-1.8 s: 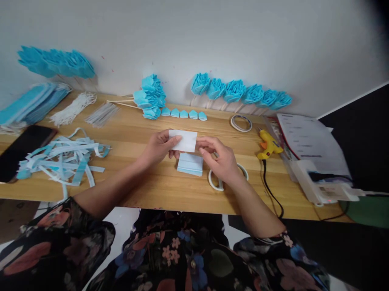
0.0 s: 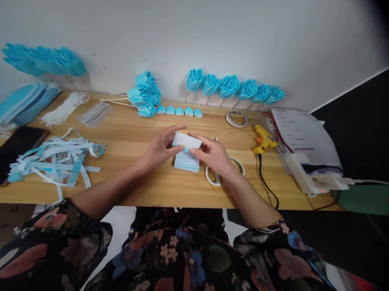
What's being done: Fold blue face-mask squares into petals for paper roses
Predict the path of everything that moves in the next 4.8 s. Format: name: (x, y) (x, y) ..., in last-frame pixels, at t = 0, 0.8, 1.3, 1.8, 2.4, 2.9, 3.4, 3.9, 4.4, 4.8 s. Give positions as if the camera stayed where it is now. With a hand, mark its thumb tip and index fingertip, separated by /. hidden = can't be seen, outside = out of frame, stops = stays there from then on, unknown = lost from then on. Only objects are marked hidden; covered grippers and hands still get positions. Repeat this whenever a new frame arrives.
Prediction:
blue and white face-mask square: (187, 142) (184, 135) (184, 136) (183, 134) (184, 136) (183, 137) (184, 138) (187, 137) (192, 141) (191, 142)
left hand: (186, 147)/(187, 127) (184, 138)/(180, 148) (184, 140)/(180, 150) (182, 139)/(179, 150) (182, 142)/(178, 149) (183, 144)/(185, 142) (186, 146)/(188, 138) (187, 146)/(183, 149) (187, 145)/(184, 148) (186, 145)/(184, 152)
right hand: (189, 150)/(187, 134) (202, 144)/(200, 120) (191, 147)/(186, 150) (188, 146)/(185, 147) (189, 148)/(187, 149) (190, 146)/(187, 147) (190, 144)/(190, 141) (191, 144)/(191, 126) (188, 147)/(189, 126) (188, 145)/(188, 136)

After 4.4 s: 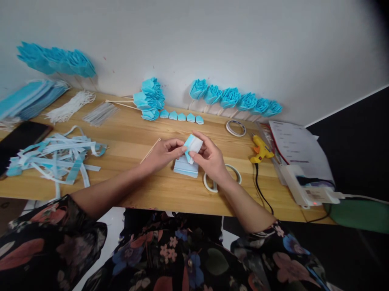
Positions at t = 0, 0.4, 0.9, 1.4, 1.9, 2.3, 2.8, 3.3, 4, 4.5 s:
blue and white face-mask square: (193, 146) (192, 147) (189, 157) (187, 156) (190, 152) (190, 157) (187, 157) (187, 155) (192, 153) (189, 144)
left hand: (187, 150)/(185, 153) (187, 150)/(184, 157) (188, 154)/(184, 162) (186, 149)/(181, 157) (188, 152)/(182, 159) (188, 154)/(185, 161) (191, 150)/(184, 159) (187, 148)/(184, 154) (190, 152)/(185, 157) (187, 145)/(182, 151)
right hand: (189, 152)/(191, 132) (189, 151)/(189, 141) (191, 151)/(190, 150) (194, 152)/(185, 151) (194, 148)/(190, 140) (190, 151)/(192, 151) (195, 153)/(188, 154) (196, 151)/(189, 147) (190, 151)/(196, 155) (191, 154)/(195, 138)

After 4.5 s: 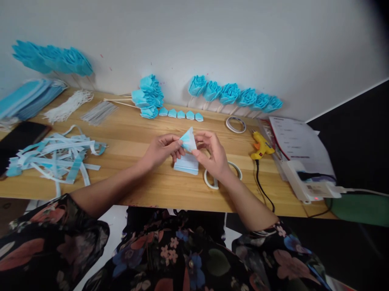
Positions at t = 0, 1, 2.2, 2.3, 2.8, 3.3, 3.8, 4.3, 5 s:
blue and white face-mask square: (188, 141) (190, 141) (194, 146) (193, 146) (192, 148) (189, 149) (189, 151) (189, 149) (187, 142)
left hand: (187, 142)/(182, 148) (189, 150)/(184, 158) (186, 150)/(182, 152) (187, 149)/(182, 151) (187, 147)/(182, 152) (191, 151)/(184, 150) (190, 152)/(183, 153) (192, 151)/(183, 153) (190, 146)/(181, 149)
right hand: (191, 151)/(195, 135) (194, 146)/(194, 147) (195, 145)/(191, 132) (195, 145)/(190, 133) (193, 148)/(188, 133) (190, 149)/(186, 135) (197, 141)/(191, 132) (191, 150)/(188, 130) (190, 150)/(187, 151)

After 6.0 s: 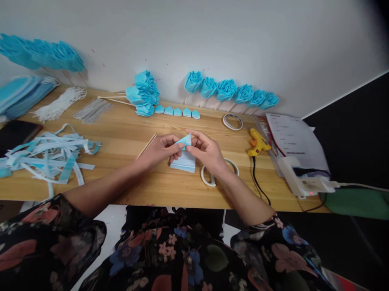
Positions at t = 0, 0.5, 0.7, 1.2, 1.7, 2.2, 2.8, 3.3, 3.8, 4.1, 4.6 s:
blue and white face-mask square: (185, 141) (185, 149) (185, 151) (181, 147) (183, 146) (183, 146) (182, 148) (184, 149) (183, 148) (184, 148) (179, 142)
left hand: (187, 147)/(180, 150) (188, 155)/(180, 156) (188, 155)/(181, 157) (188, 147)/(179, 152) (186, 147)/(180, 150) (185, 147)/(179, 151) (185, 151)/(181, 154) (186, 152)/(181, 154) (185, 149)/(181, 150) (186, 149)/(180, 150) (182, 142)/(175, 144)
right hand: (185, 148)/(184, 131) (184, 148)/(184, 145) (186, 147)/(186, 147) (190, 148)/(178, 145) (192, 140)/(184, 136) (187, 144)/(186, 146) (186, 146)/(189, 151) (188, 145)/(188, 152) (190, 143)/(190, 152) (189, 147)/(189, 150) (220, 145)/(216, 143)

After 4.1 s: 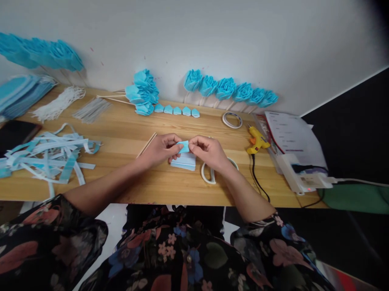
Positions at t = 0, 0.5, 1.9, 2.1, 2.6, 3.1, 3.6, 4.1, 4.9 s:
blue and white face-mask square: (184, 146) (178, 140) (180, 142) (181, 145) (180, 145) (179, 144) (178, 144) (177, 142) (180, 145)
left hand: (186, 147)/(180, 148) (181, 140)/(175, 143) (185, 143)/(176, 146) (185, 145)/(177, 147) (185, 144)/(176, 148) (184, 144)/(176, 148) (182, 143)/(177, 147) (182, 141)/(175, 146) (185, 152)/(179, 152)
right hand: (188, 145)/(189, 148) (219, 142)/(215, 141) (213, 135)/(210, 138) (210, 136)/(204, 136) (189, 148)/(182, 143) (188, 150)/(179, 146) (186, 149)/(179, 148) (184, 152)/(177, 146) (188, 143)/(186, 129)

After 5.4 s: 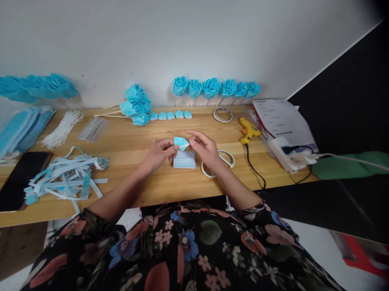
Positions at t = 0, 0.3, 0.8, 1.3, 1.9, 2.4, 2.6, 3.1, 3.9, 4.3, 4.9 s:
right hand: (189, 142)/(185, 132) (185, 147)/(181, 135) (212, 142)/(207, 141) (207, 146)/(204, 147) (208, 144)/(205, 143) (205, 142)/(203, 144) (208, 140)/(206, 142) (194, 147)/(190, 146) (186, 148)/(182, 148) (185, 148)/(180, 148) (192, 140)/(188, 131)

